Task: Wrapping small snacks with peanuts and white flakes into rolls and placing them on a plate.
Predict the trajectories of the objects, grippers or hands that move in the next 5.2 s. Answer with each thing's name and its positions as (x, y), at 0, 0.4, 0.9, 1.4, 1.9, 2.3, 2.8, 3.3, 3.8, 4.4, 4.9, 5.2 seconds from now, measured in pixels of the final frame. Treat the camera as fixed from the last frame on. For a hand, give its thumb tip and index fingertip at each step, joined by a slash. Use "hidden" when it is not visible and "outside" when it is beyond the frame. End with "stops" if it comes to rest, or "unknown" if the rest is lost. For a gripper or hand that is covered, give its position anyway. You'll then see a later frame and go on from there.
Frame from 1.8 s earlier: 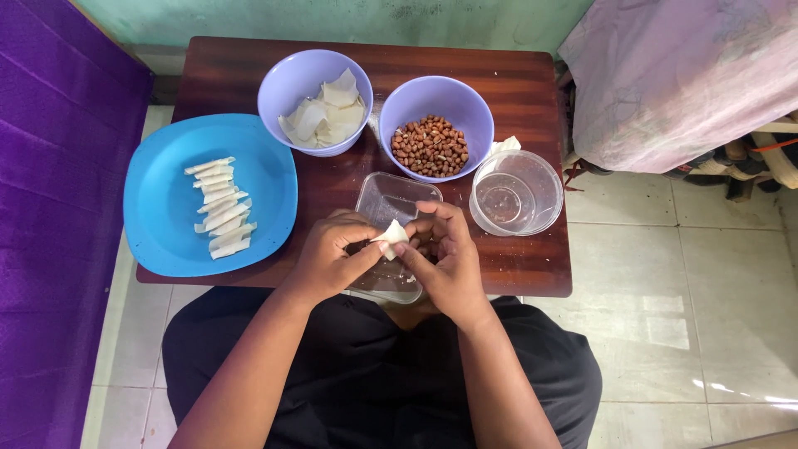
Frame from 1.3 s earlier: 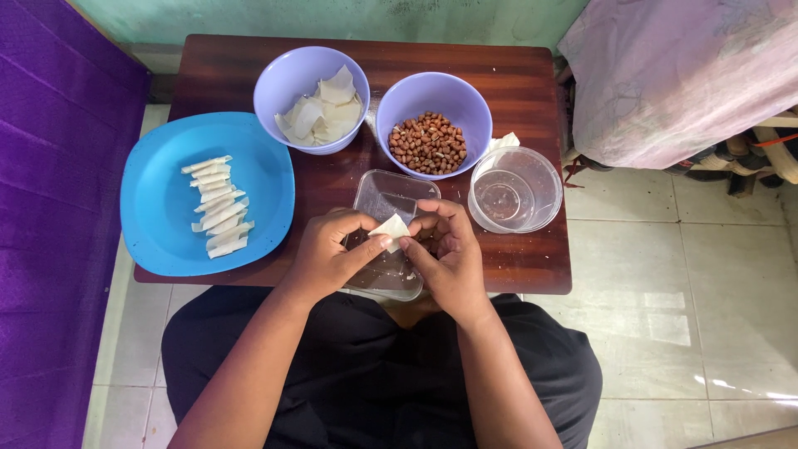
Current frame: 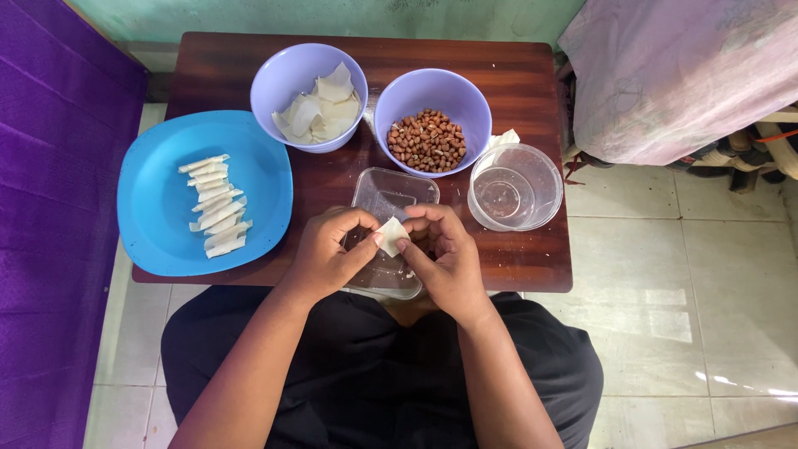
left hand: (378, 239)/(378, 242) (379, 242)/(378, 244) (381, 248)/(379, 249) (380, 248)/(380, 248) (381, 249)/(379, 249) (383, 247)/(380, 245) (386, 245)/(381, 246) (387, 246)/(382, 248) (383, 243)/(382, 243) (374, 242)/(381, 236) (380, 238)/(387, 220) (367, 238)/(386, 231)
right hand: (396, 245)/(406, 211) (393, 246)/(395, 230) (396, 247)/(402, 218) stops

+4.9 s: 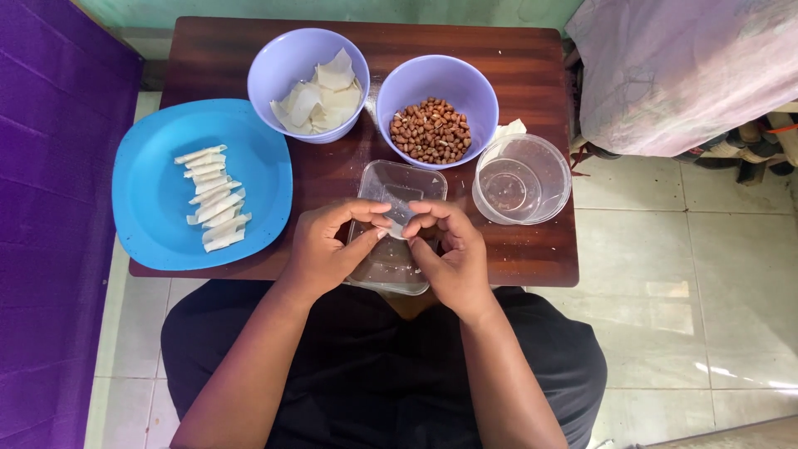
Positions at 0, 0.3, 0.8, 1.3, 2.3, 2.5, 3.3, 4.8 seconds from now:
white pastry wrapper: (397, 222) (383, 239) (387, 251) (387, 269) (395, 253) (396, 248) (396, 247) (402, 247)
left hand: (382, 232)/(389, 212) (368, 231)/(388, 224) (361, 240)/(381, 214) (352, 232)/(368, 222) (370, 248)/(385, 237) (372, 248)/(385, 241) (380, 248)/(387, 245) (384, 244)/(388, 236)
right hand: (409, 240)/(410, 207) (410, 241)/(405, 209) (402, 253)/(388, 214) (415, 268)/(412, 246) (392, 303)/(393, 277) (392, 294)/(394, 275) (402, 294)/(404, 274) (407, 264)/(407, 254)

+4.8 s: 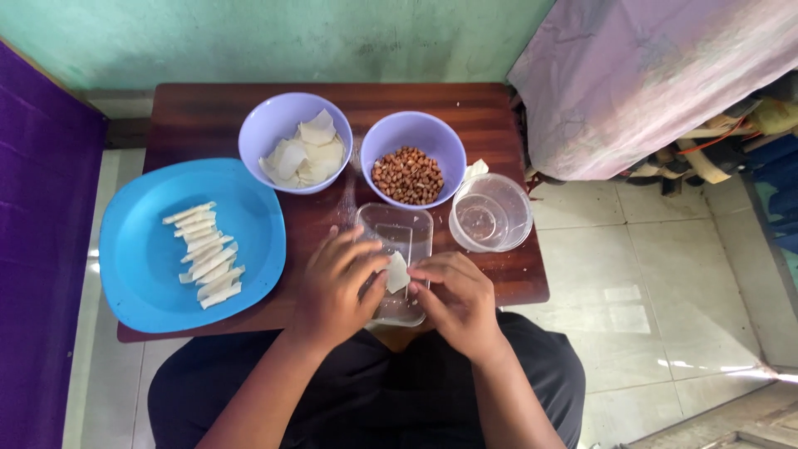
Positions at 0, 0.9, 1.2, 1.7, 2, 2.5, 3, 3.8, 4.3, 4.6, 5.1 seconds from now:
white pastry wrapper: (397, 272) (388, 271) (388, 271) (388, 271) (388, 271) (386, 273) (386, 271) (388, 272) (374, 264) (372, 255) (387, 267)
left hand: (385, 269)/(388, 260) (400, 178)/(396, 178) (396, 179)/(398, 179) (395, 180)/(400, 177) (371, 249)/(385, 231) (381, 275)/(382, 273) (387, 277)/(386, 273) (390, 268)/(387, 244) (382, 261)/(386, 253) (381, 260)/(385, 246) (389, 261)/(394, 251)
right hand: (411, 283)/(409, 274) (422, 170)/(402, 136) (423, 172)/(403, 138) (423, 173)/(408, 142) (409, 255)/(388, 223) (403, 274)/(395, 268) (405, 272)/(404, 266) (409, 265)/(410, 259) stops

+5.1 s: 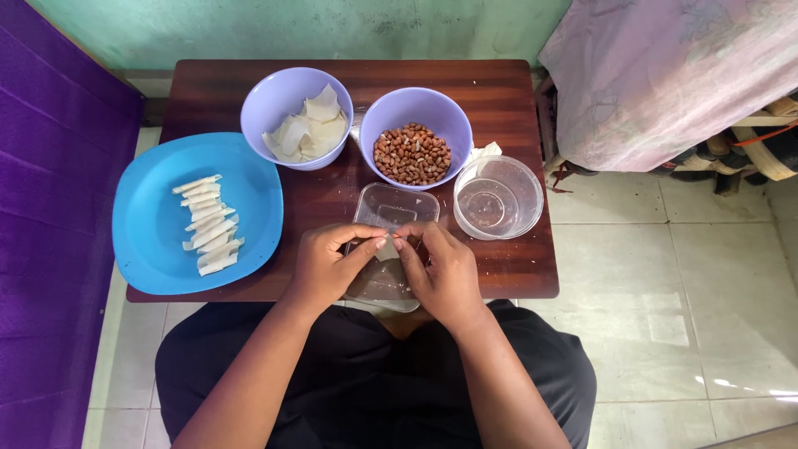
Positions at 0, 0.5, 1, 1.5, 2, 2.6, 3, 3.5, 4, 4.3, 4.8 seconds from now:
left hand: (379, 241)/(385, 230) (381, 243)/(386, 233) (381, 243)/(386, 235) (385, 250)/(384, 240) (384, 250)/(385, 243) (385, 250)/(386, 241) (385, 250)/(384, 245) (386, 249)/(383, 254) (388, 251)/(387, 260) (388, 253)/(388, 255) (382, 250)/(384, 253)
right hand: (396, 241)/(398, 234) (393, 246)/(394, 240) (393, 250)/(396, 243) (389, 252)/(394, 248) (389, 252)/(393, 243) (388, 251)/(393, 246) (391, 252)/(396, 248) (388, 255)/(396, 251) (389, 258)/(397, 252) (391, 260)/(395, 254) (388, 261)/(391, 248)

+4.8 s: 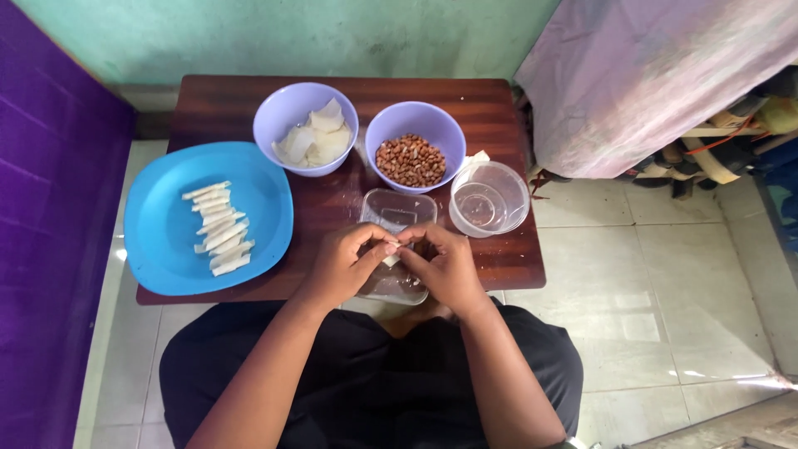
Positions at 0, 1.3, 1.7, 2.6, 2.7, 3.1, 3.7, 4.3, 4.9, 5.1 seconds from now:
left hand: (393, 244)/(394, 247) (393, 243)/(395, 236) (391, 246)/(397, 238) (391, 250)/(401, 240) (392, 251)/(399, 241) (391, 252)/(398, 243) (394, 254)/(398, 236) stops
right hand: (397, 255)/(399, 243) (398, 245)/(402, 224) (394, 247)/(398, 221) (398, 255)/(398, 220) (398, 253)/(398, 220) (399, 252)/(398, 223) (399, 249)/(399, 226) (397, 247)/(399, 225) (395, 252)/(395, 236) (396, 252)/(396, 240)

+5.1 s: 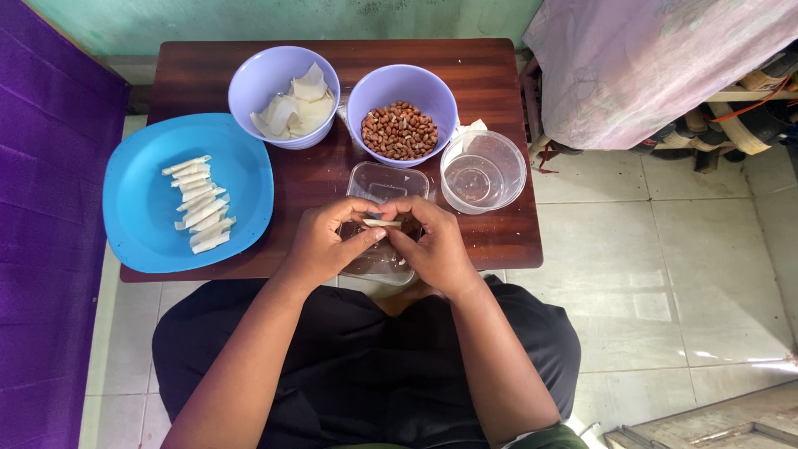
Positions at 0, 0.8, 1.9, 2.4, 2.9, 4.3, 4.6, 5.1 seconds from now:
right hand: (382, 232)/(381, 219) (384, 235)/(380, 219) (381, 231)/(380, 204) (387, 228)/(378, 201) (385, 235)/(373, 205) (384, 245)/(380, 219) stops

